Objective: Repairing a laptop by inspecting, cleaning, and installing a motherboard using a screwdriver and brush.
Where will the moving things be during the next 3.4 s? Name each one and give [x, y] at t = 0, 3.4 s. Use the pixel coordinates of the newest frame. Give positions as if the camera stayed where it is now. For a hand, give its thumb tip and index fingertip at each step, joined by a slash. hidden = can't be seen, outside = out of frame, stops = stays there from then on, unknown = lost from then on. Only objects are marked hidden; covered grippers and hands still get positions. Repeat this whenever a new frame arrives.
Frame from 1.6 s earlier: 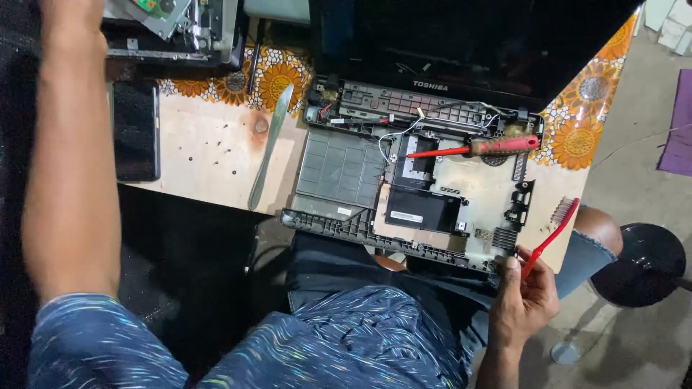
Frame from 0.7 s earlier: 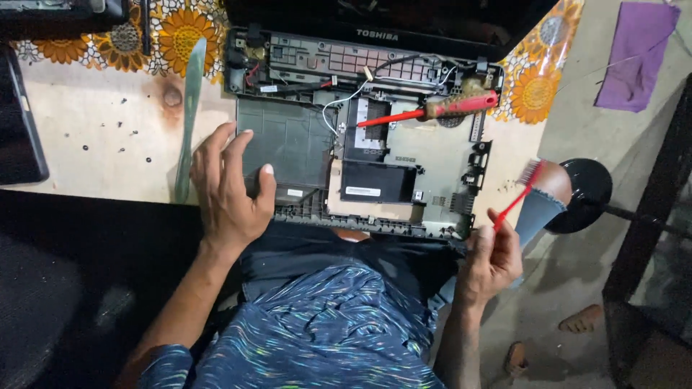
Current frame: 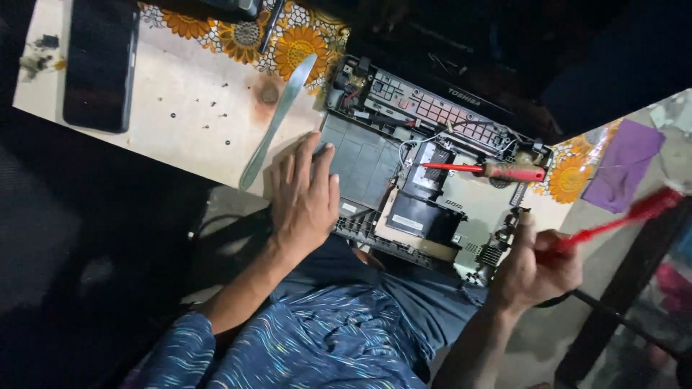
left hand: [336, 174]/[332, 147] outside/[540, 6]
right hand: [529, 217]/[533, 236] [295, 167]/[301, 160]

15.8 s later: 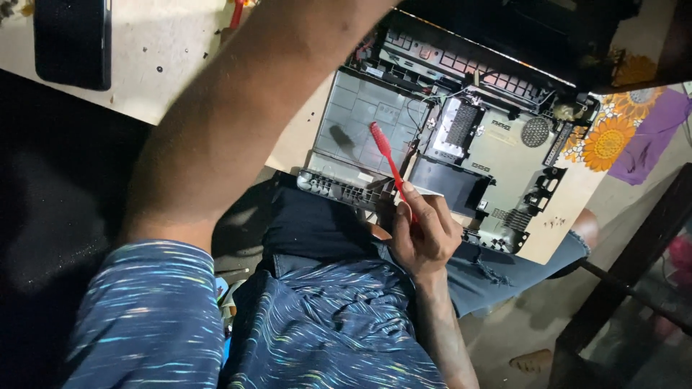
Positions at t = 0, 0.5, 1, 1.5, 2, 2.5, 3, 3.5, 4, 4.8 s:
red toothbrush: [393, 168] [388, 156] [394, 155] [441, 158] [625, 165] [617, 173] [639, 182] outside outside outside
disassembled black Toshiba laptop: [460, 111] [460, 111] [460, 111] [460, 111] [459, 106] [448, 105] [452, 100] [473, 112] [477, 111] [469, 108]
right hand: [404, 206]/[403, 187] [407, 203]/[405, 184] [413, 202]/[423, 180] [455, 207]/[460, 184] [593, 182]/[586, 182] [587, 182]/[568, 186] [591, 184]/[568, 210] outside outside outside

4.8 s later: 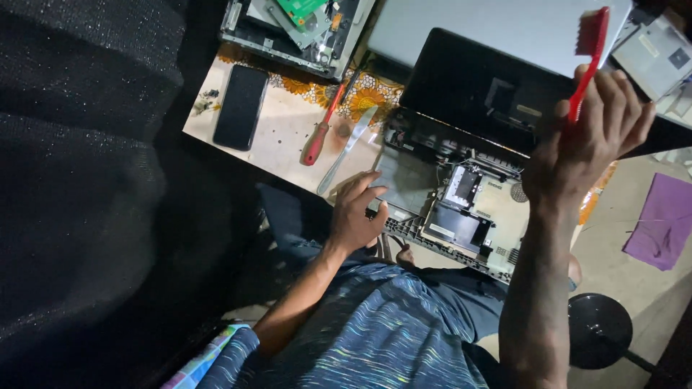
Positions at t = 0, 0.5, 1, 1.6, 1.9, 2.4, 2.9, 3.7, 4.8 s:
red toothbrush: [589, 71] [615, 73] [560, 151] [574, 132] [536, 222] [394, 202] [342, 160] [349, 161] [349, 161]
green motherboard with fan: [303, 8] [303, 8] [303, 8] [303, 8] [303, 8] [303, 8] [303, 8] [303, 8] outside
left hand: [384, 202]/[388, 189] [381, 199]/[385, 190] [379, 200]/[386, 193] [385, 204]/[387, 191] [389, 207]/[392, 196] [413, 218]/[416, 208] [348, 165]/[345, 158] [296, 52]/[301, 52] outside
right hand: [563, 104]/[574, 71] [584, 93]/[604, 59] [547, 149]/[545, 148] [544, 143]/[551, 124] [519, 198]/[514, 177] [401, 235]/[410, 227] [567, 254]/[567, 254] stops

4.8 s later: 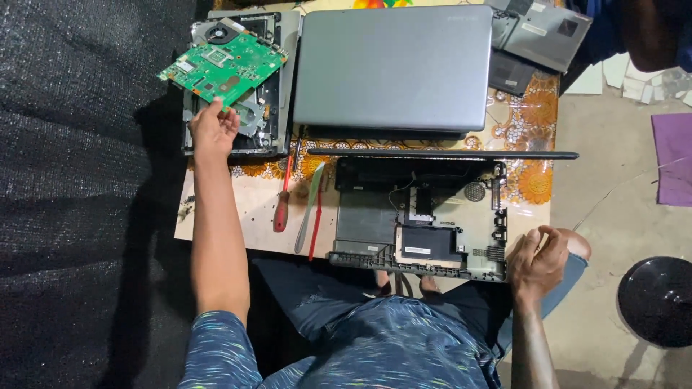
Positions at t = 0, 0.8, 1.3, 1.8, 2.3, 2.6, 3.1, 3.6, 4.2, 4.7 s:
green motherboard with fan: [222, 65] [214, 106] [346, 284] [465, 226] [490, 211] [493, 212] [482, 208] [470, 209] [463, 215] [460, 226]
left hand: [221, 101]/[222, 105] [184, 186]/[175, 182] [270, 327]/[277, 308] [382, 267]/[389, 254] [405, 252]/[408, 240] [407, 252]/[409, 240] [410, 265]/[392, 237] [399, 261]/[395, 245] [398, 257]/[399, 248] [394, 210]/[395, 220]
right hand: [537, 233]/[542, 231] [541, 237]/[544, 232] [558, 240]/[555, 236] [522, 264]/[524, 246] [498, 253]/[512, 235] [498, 252]/[511, 234] [492, 252]/[505, 235] [495, 250]/[506, 239] [498, 243]/[515, 236] [507, 246]/[512, 236]

